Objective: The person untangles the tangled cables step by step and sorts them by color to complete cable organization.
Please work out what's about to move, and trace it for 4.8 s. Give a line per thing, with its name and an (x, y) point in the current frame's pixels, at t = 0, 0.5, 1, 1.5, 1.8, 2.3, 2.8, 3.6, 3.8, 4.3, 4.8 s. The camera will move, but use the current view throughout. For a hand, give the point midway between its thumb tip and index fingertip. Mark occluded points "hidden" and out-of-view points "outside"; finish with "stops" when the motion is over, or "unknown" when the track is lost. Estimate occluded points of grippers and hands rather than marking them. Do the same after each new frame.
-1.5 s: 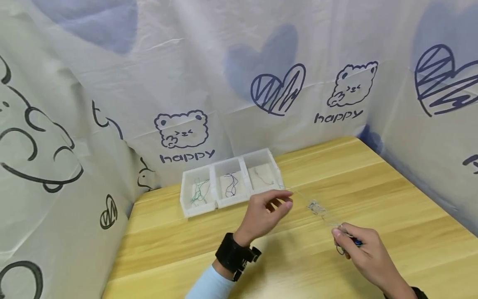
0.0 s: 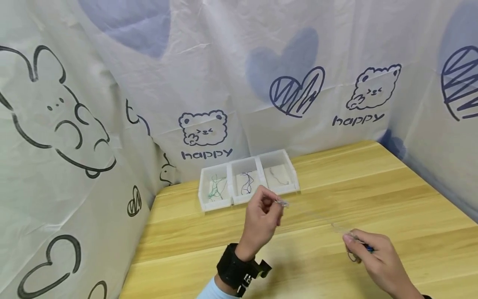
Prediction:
tangled bundle of thin colored cables: (361, 246) (391, 248) (391, 249) (387, 248) (388, 248) (379, 249) (371, 249) (361, 246) (358, 246) (349, 245) (346, 245)
thin gray cable: (282, 203) (258, 190) (259, 183) (266, 177) (273, 176) (274, 176) (276, 180) stops
thin gray cable: hidden hidden hidden hidden hidden hidden hidden (332, 222) (328, 222) (329, 236) (324, 229)
thin blue cable: (369, 248) (402, 249) (401, 250) (397, 249) (397, 251) (389, 252) (379, 252) (369, 248) (366, 247) (357, 248) (355, 248)
left hand: (278, 202) (255, 190) (255, 184) (261, 177) (267, 175) (269, 176) (271, 170) (301, 203) (313, 216) (321, 239) (315, 225)
right hand: (350, 246) (375, 242) (374, 242) (370, 242) (369, 244) (362, 246) (354, 247) (344, 246) (342, 246) (333, 246) (328, 243)

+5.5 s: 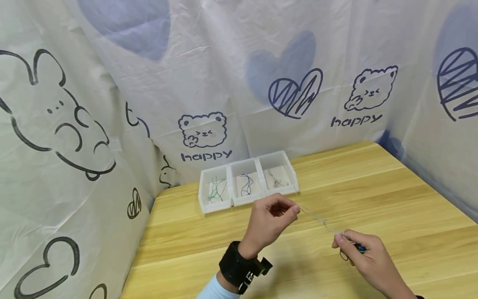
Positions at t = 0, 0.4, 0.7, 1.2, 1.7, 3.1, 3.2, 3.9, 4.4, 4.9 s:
tangled bundle of thin colored cables: (353, 247) (353, 248) (351, 249) (351, 248) (355, 248) (344, 246) (341, 244) (333, 242) (331, 246) (335, 245)
thin gray cable: (312, 215) (301, 204) (293, 196) (284, 182) (283, 180) (278, 177) stops
thin gray cable: hidden hidden hidden hidden hidden hidden hidden hidden (316, 238) (310, 226)
thin blue cable: (361, 248) (361, 250) (358, 250) (359, 250) (362, 249) (352, 248) (348, 246) (337, 245) (334, 249) (339, 247)
left hand: (295, 211) (286, 198) (280, 194) (274, 188) (274, 182) (287, 193) (296, 202) (321, 237) (311, 239) (298, 220)
right hand: (336, 244) (334, 245) (332, 245) (332, 244) (335, 243) (325, 243) (322, 241) (316, 242) (313, 246) (318, 247)

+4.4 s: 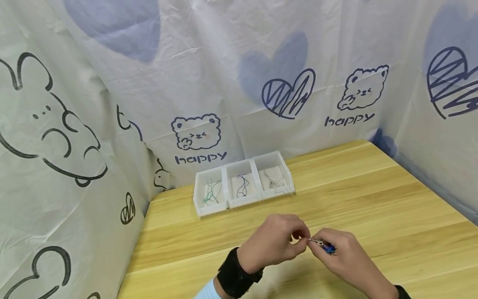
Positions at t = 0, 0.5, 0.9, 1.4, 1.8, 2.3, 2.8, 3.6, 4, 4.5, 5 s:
tangled bundle of thin colored cables: (326, 247) (330, 245) (340, 248) (340, 250) (339, 249) (340, 250) (340, 251) (328, 240) (324, 236) (323, 239) (323, 241)
thin gray cable: (311, 240) (304, 229) (297, 204) (281, 184) (277, 179) (275, 177) stops
thin blue cable: (329, 249) (334, 248) (343, 249) (343, 250) (341, 249) (342, 251) (342, 252) (330, 241) (326, 237) (323, 239) (320, 239)
left hand: (306, 240) (293, 222) (280, 208) (271, 192) (269, 185) (269, 183) (261, 175) (291, 203) (304, 222) (319, 241) (314, 239)
right hand: (308, 247) (313, 248) (319, 247) (318, 247) (317, 247) (319, 249) (318, 251) (309, 239) (308, 234) (307, 239) (309, 244)

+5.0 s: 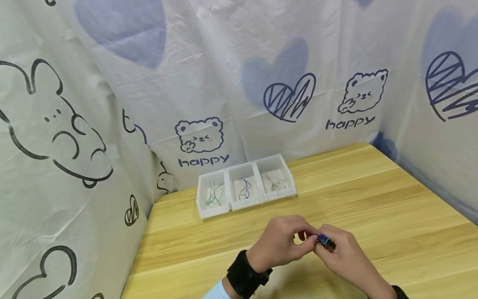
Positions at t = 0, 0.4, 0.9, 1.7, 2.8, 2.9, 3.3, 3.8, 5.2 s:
tangled bundle of thin colored cables: (324, 241) (322, 238) (325, 240) (331, 225) (334, 215) (335, 216) (334, 217) (326, 218) (292, 224)
thin blue cable: (321, 238) (312, 230) (305, 225) (279, 207) (237, 184) (238, 183) (242, 186) stops
left hand: (316, 238) (304, 229) (292, 220) (252, 200) (216, 187) (217, 187) (222, 187) (253, 198) (280, 224)
right hand: (311, 244) (310, 243) (308, 242) (313, 223) (319, 211) (319, 212) (319, 214) (314, 214) (290, 227)

